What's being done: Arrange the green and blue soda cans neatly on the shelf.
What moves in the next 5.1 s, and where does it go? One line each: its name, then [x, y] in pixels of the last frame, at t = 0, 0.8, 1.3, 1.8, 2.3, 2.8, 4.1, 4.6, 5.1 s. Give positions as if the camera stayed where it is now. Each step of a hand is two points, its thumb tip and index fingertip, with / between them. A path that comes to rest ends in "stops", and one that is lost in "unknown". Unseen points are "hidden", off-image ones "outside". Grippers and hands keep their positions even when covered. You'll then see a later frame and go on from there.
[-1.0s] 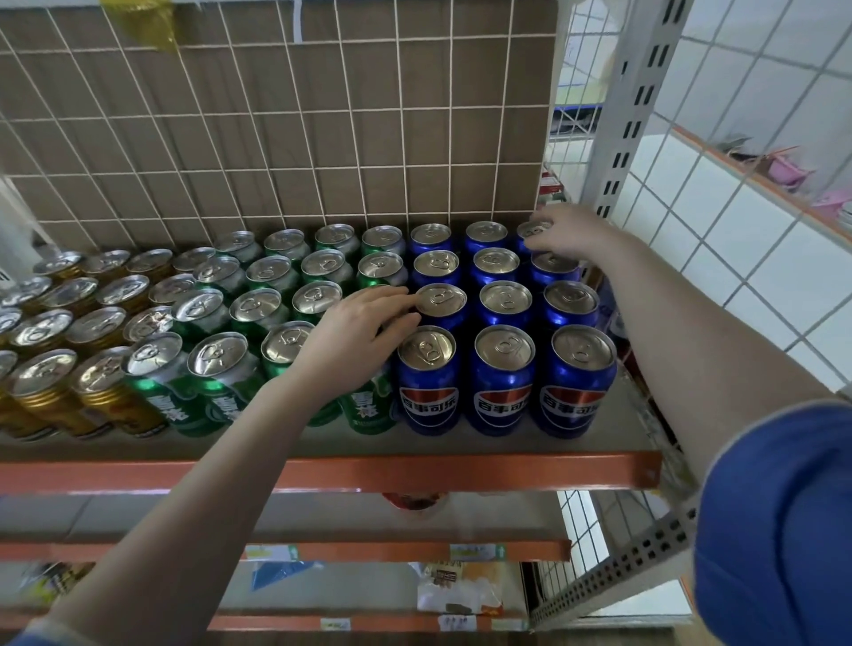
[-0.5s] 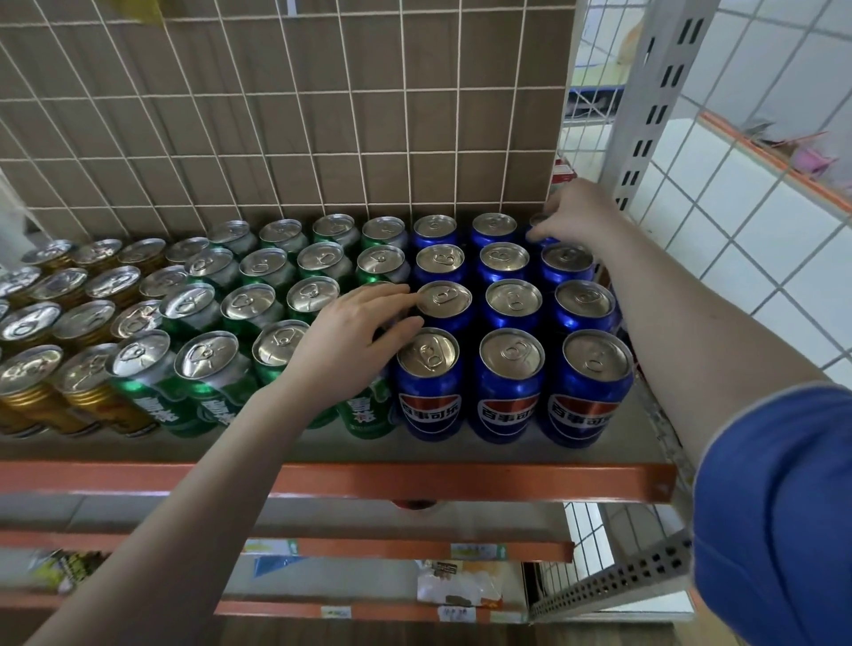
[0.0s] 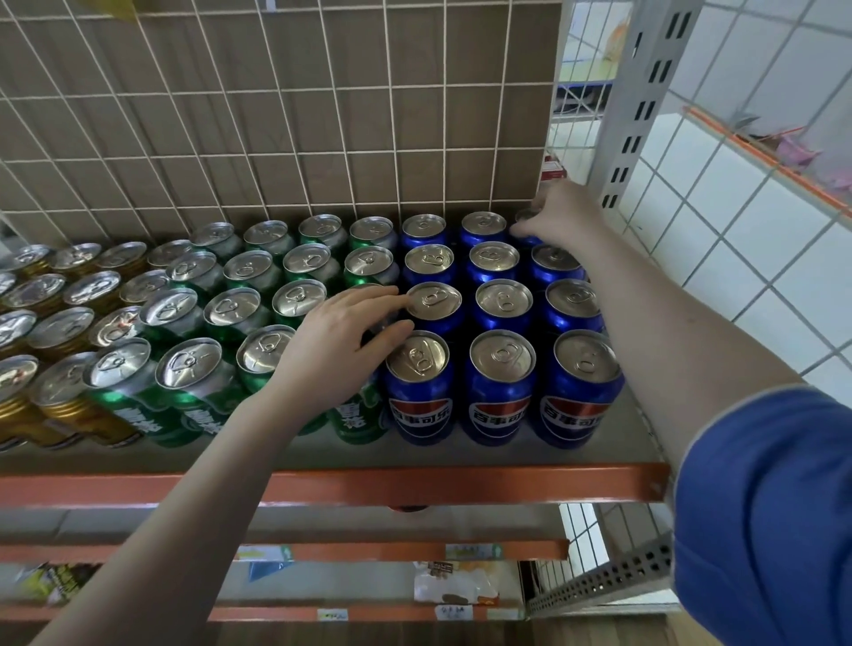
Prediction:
green Sprite can: [272, 362] [272, 362] [272, 362] [272, 362] [272, 362] [272, 362] [267, 399] stops
left hand: [412, 320]/[412, 294] [410, 311]/[415, 287] [410, 312]/[417, 287] [414, 314]/[417, 289] [358, 318]/[346, 295] [143, 339]/[139, 308] [124, 400]/[128, 332] [140, 408]/[141, 327] [183, 396]/[202, 335]
right hand: [510, 231]/[532, 220] [551, 256]/[561, 264] [559, 250]/[560, 241] [552, 289]/[572, 297] [527, 285]/[551, 273] [283, 332]/[313, 307] [227, 373]/[279, 350] [219, 370]/[286, 335] [227, 383]/[281, 330]

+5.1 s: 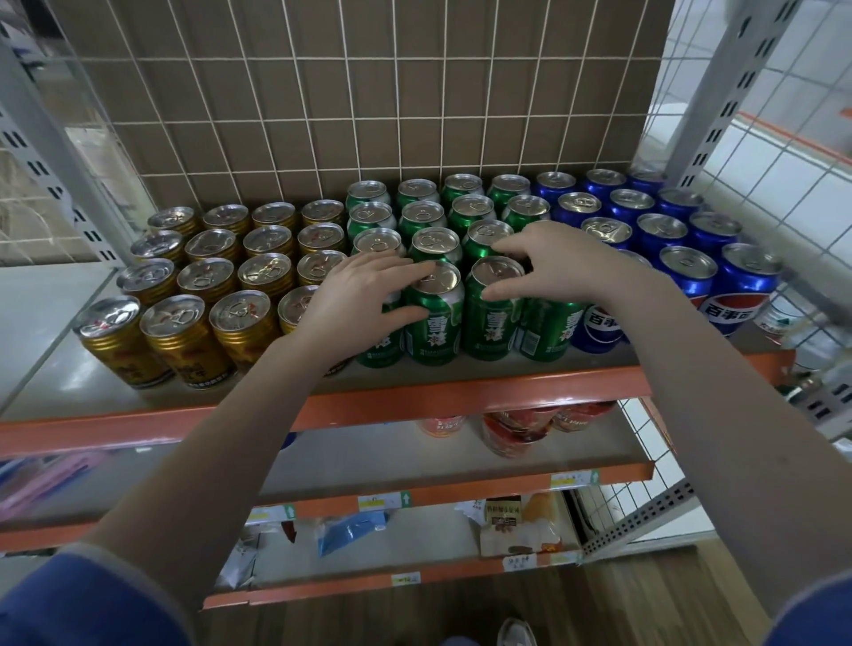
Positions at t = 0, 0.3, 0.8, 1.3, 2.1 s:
left hand: [425, 311]/[431, 260] [427, 318]/[428, 262] [426, 316]/[428, 260] [427, 315]/[428, 260] [397, 305]/[380, 236]
right hand: [477, 291]/[490, 256] [535, 300]/[523, 248] [526, 289]/[531, 245] [533, 292]/[525, 244] [487, 297]/[481, 242]

